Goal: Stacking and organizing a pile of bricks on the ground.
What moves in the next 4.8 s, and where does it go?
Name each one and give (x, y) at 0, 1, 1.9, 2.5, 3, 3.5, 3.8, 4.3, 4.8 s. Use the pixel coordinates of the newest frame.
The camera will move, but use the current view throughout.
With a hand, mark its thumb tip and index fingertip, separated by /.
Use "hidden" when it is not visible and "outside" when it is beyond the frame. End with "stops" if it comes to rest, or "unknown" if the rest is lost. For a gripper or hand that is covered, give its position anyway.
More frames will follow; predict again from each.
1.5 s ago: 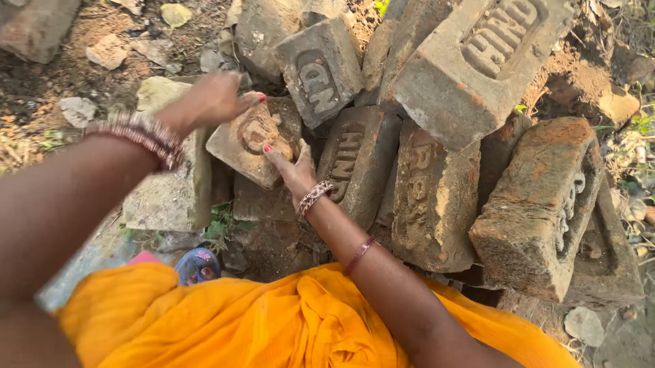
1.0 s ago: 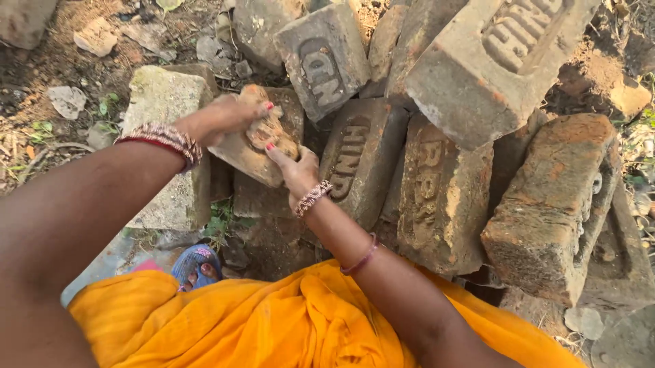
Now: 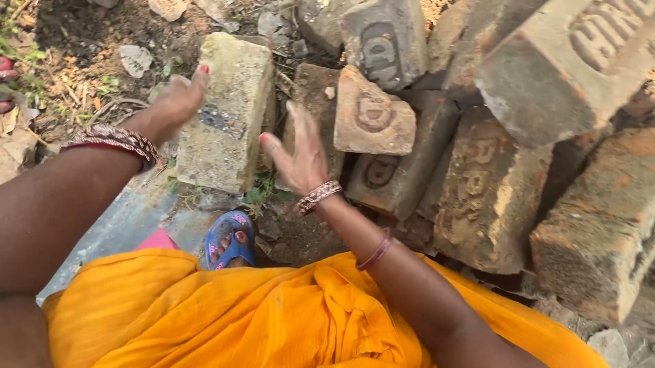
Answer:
pale cement-coated brick: (225, 112) (277, 110) (340, 61) stops
large tan brick stamped HIND: (573, 63) (573, 63) (573, 63) outside outside (507, 68) (426, 87) (437, 61) (437, 61)
brick with white RPS letters: (604, 225) (604, 225) (604, 225) (604, 225) (604, 225) (604, 225) (604, 225) (604, 225) (620, 225)
left hand: (200, 73)/(167, 81) (258, 81)/(243, 106) (232, 50)/(218, 62) outside/(570, 11) (633, 63)/(594, 76) (460, 56)/(457, 58) (379, 112)/(357, 60) (525, 130)/(523, 36) outside/(597, 160)
right hand: (263, 136)/(294, 101) (274, 128)/(296, 125) (243, 147)/(266, 104) outside outside outside outside outside outside

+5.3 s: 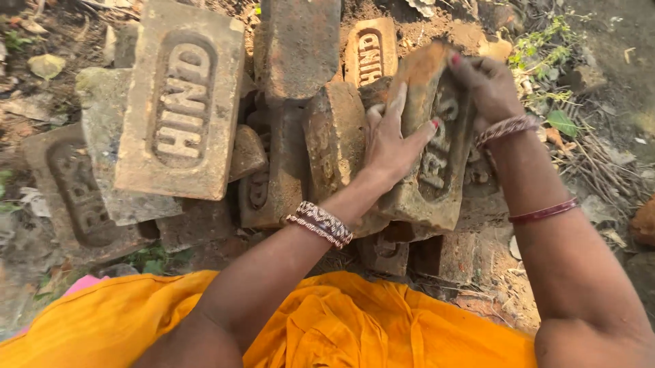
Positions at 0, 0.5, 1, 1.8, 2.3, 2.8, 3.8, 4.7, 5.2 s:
brick with white RPS letters: (430, 138) (262, 65) (189, 80) (154, 105) stops
yellowish-brown brick stamped RPS: (338, 143) (338, 143) (338, 143) (338, 143) (352, 195) (352, 183) (307, 194) (309, 210) (322, 220)
left hand: (434, 130)/(395, 85) (257, 28)/outside (187, 41)/outside (417, 125)/(377, 87) (374, 100)/(343, 66) (325, 145)/(311, 133) (319, 138)/(290, 132) (373, 203)/(356, 155) (417, 215)/(402, 159)
right hand: (453, 60)/(453, 68) outside (245, 28)/(256, 18) (395, 87)/(398, 93) (365, 120)/(413, 81) (342, 112)/(376, 82) (334, 141)/(348, 128) (425, 76)/(438, 64) (462, 118)/(478, 113)

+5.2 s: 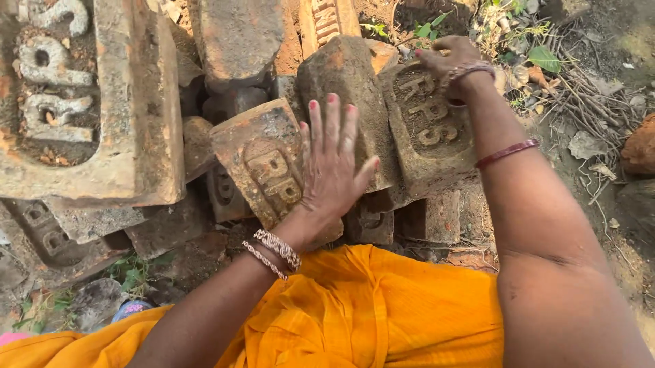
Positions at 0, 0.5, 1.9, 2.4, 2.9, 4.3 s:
grey-brown brick stamped RPS: (430, 123) (427, 123) (298, 7) (233, 1) (255, 10) (287, 62)
plain grey-brown brick: hidden hidden (418, 145) hidden hidden (400, 125)
left hand: (380, 166)/(354, 108) (402, 137)/(365, 92) (317, 6)/(269, 3) (332, 41)/outside (317, 74)/(266, 8) (407, 158)/(391, 122)
right hand: (417, 56)/(434, 49) (421, 79)/(441, 81) outside outside outside (407, 138)/(412, 128)

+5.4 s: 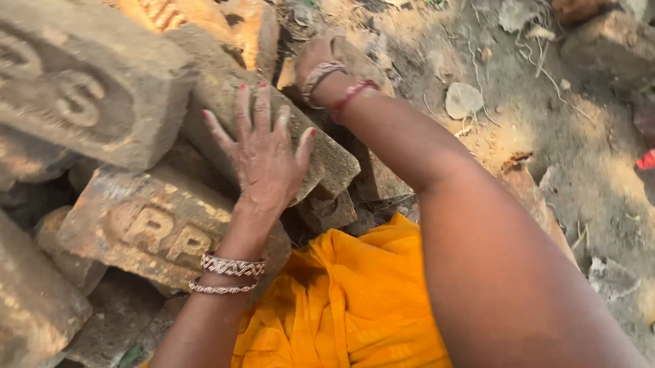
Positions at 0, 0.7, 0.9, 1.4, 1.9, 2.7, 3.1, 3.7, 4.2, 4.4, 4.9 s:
dark brick with orange spot: (235, 102) (235, 102) (235, 102) (235, 102) (235, 102) (262, 147) (275, 136) (385, 101) (394, 118) (391, 118) (397, 165)
plain grey-brown brick: (353, 70) (351, 65) (392, 59) (415, 123) (382, 184) (382, 184) (382, 184) hidden hidden hidden hidden
left hand: (313, 133)/(285, 107) (312, 127)/(289, 112) (307, 129)/(285, 112) (313, 140)/(289, 126) (306, 125)/(275, 98) (220, 122)/(207, 132) (250, 128)/(237, 140) (382, 125)/(359, 121) (419, 188)/(387, 160) (403, 177)/(370, 144) (192, 128)/(159, 102)
right hand: (314, 89)/(315, 63) (356, 56)/(382, 21) (390, 40)/(429, 10) (411, 156)/(426, 141) (363, 82)/(385, 64) (227, 128)/(249, 46) (242, 119)/(253, 43) (375, 103)/(409, 32) (387, 112)/(418, 55) (371, 109)/(410, 38) (231, 138)/(221, 71)

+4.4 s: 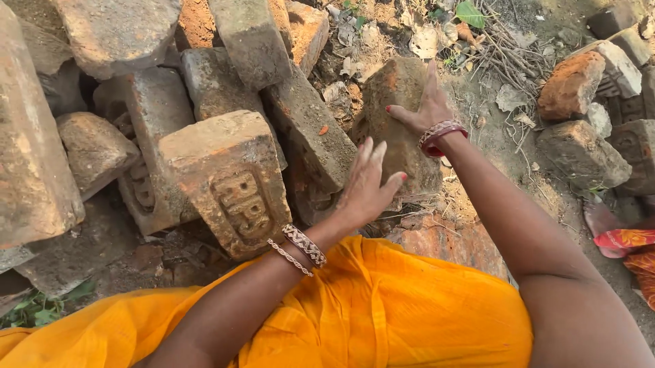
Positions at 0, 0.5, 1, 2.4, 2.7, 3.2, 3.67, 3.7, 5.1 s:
yellowish-brown brick stamped RPS: (230, 184) (230, 184) (215, 187) (342, 102) (346, 106) (337, 130) stops
grey-brown brick stamped RPS: (251, 39) (251, 39) (251, 39) (251, 39) (251, 39) (251, 39) (197, 1) (201, 3) (223, 66)
dark brick with orange spot: (402, 125) (394, 179) stops
left hand: (405, 177)/(381, 140) (247, 64)/(216, 33) (131, 133)/(156, 108) (335, 109)/(305, 87) (362, 119)/(320, 90) (238, 76)/(211, 71) (231, 33)/(178, 39) (218, 33)/(182, 42) (265, 92)/(202, 63)
right hand: (387, 112)/(436, 59) (269, 91)/(277, 26) (226, 160)/(212, 88) (337, 65)/(351, 45) (347, 60)/(355, 50) outside outside outside (229, 45)/(269, 2)

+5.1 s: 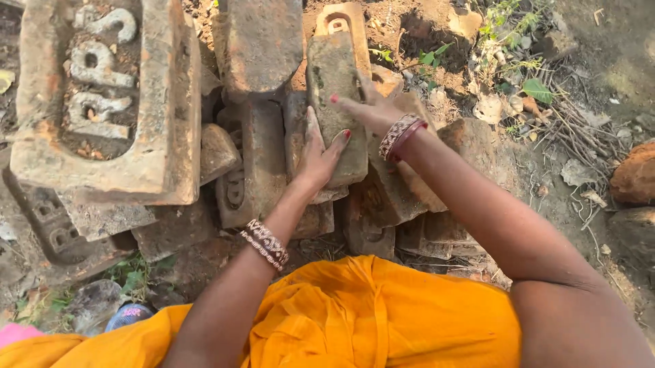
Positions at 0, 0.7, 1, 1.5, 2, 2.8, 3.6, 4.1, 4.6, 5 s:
yellowish-brown brick stamped RPS: (422, 164) (422, 164) (422, 164) (409, 155) (415, 161) (441, 123) (413, 150) (417, 133) hidden hidden
grey-brown brick stamped RPS: (338, 107) (326, 102) (326, 102) (326, 102) (326, 102) (333, 113) (346, 122) (346, 124) (368, 129) (421, 156)
left hand: (349, 133)/(306, 107) (252, 78)/(205, 69) (249, 73)/(216, 71) (274, 72)/(214, 60) (365, 132)/(336, 87) (371, 122)/(346, 80) (372, 134)/(344, 100) (327, 120)/(301, 115) (350, 106)/(309, 103) (419, 185)/(378, 142)
right hand: (333, 96)/(365, 70) (355, 36)/(385, 13) (390, 97)/(426, 58) (386, 157)/(401, 130) (392, 158)/(402, 114) (432, 117)/(470, 82) (399, 131)/(414, 116) (324, 96)/(374, 53) (360, 101)/(398, 61) (405, 127)/(448, 93)

